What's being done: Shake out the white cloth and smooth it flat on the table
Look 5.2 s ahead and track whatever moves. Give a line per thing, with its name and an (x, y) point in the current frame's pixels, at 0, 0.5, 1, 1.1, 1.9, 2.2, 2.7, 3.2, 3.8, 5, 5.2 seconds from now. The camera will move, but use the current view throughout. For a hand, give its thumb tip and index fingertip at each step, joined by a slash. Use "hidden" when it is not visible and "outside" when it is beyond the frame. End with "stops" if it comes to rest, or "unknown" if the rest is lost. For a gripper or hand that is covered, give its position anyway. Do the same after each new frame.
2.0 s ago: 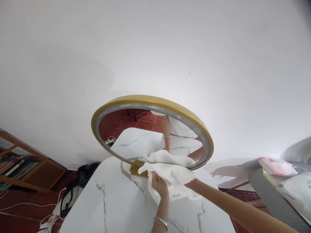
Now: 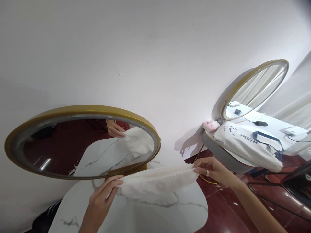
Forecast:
white cloth: (158, 182) (161, 183) (171, 214) (175, 209) (171, 197) (168, 185) (167, 181) (168, 177) (170, 185) (173, 195) (162, 201)
left hand: (118, 188)/(124, 184) (121, 178)/(123, 183) (126, 213)/(131, 215) (128, 199)/(133, 202) (155, 173)/(149, 165) (155, 163)/(150, 162) (162, 169)/(159, 160) (163, 187)/(160, 174) (164, 201)/(161, 186) (165, 207)/(163, 191) (152, 218)/(152, 202)
right hand: (194, 170)/(195, 173) (199, 161)/(206, 165) (218, 182)/(216, 184) (214, 175)/(212, 177) (166, 170)/(164, 161) (163, 162)/(162, 154) (163, 161)/(162, 153) (174, 174)/(172, 163) (175, 188)/(173, 173) (179, 200)/(178, 182) (168, 208)/(168, 189)

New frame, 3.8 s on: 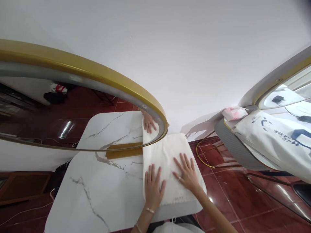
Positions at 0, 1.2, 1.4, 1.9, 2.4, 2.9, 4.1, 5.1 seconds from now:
white cloth: (170, 168) (172, 178) (159, 181) (154, 186) (152, 184) (122, 189) (90, 195) (97, 178)
left hand: (162, 180)/(161, 168) (161, 186)/(162, 173) (148, 192)/(150, 179) (133, 157)/(135, 154) (152, 164)/(150, 152) (123, 168)/(123, 156) (113, 170)/(114, 158) (93, 160)/(91, 152)
right hand: (174, 171)/(174, 157) (177, 182)/(179, 168) (165, 187)/(167, 172) (162, 190)/(163, 175) (155, 213)/(150, 192) (119, 227)/(112, 208) outside/(81, 213) (105, 157)/(103, 153)

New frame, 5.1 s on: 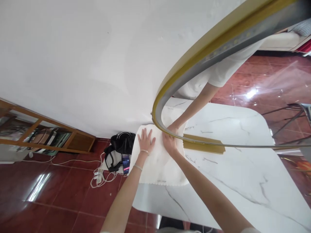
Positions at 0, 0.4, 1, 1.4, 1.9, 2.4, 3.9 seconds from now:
white cloth: (158, 157) (158, 177) (154, 158) (157, 182) (158, 163) (168, 189) (283, 117)
left hand: (154, 139)/(151, 131) (152, 162)/(149, 151) (140, 154)/(137, 145) (148, 184)/(145, 172) (149, 162)/(148, 152) (156, 191)/(153, 178) unknown
right hand: (165, 139)/(161, 134) (161, 172)/(159, 159) (152, 154)/(150, 149) (157, 196)/(156, 177) (158, 171)/(157, 157) (167, 198)/(164, 182) outside

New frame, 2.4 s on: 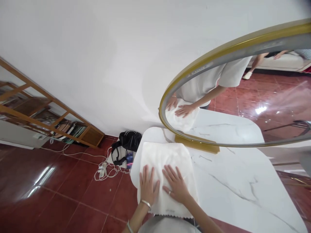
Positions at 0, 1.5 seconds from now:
white cloth: (165, 177) (225, 104)
left hand: (155, 178)/(154, 167) (208, 32)/(209, 41)
right hand: (164, 185)/(163, 170) (298, 108)/(258, 97)

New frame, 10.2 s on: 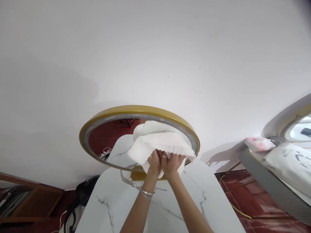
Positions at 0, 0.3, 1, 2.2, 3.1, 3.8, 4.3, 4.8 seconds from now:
white cloth: (160, 148) (171, 133) (181, 168) (179, 198) outside (197, 209) (191, 188) (192, 192)
right hand: (165, 152)/(167, 160) (184, 131)/(187, 128) (187, 169)/(190, 166) (228, 199)/(212, 188) outside (210, 196)/(205, 186) (185, 176)/(185, 167) (189, 167)/(189, 159)

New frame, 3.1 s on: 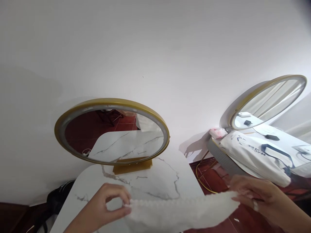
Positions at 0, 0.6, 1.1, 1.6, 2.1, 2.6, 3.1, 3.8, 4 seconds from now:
white cloth: (180, 214) (172, 189) (169, 175) (169, 177) (172, 185) (171, 174) (173, 192) (173, 183) (173, 192)
left hand: (129, 208)/(124, 209) (153, 185)/(156, 177) (158, 166)/(152, 160) (160, 165)/(159, 157) unknown
right hand: (232, 195)/(235, 193) (182, 176)/(179, 170) (164, 165)/(165, 158) (168, 158)/(168, 151) (180, 186)/(180, 173) (175, 162)/(174, 154) (182, 209)/(183, 192) (179, 188)/(180, 176) (180, 199)/(181, 185)

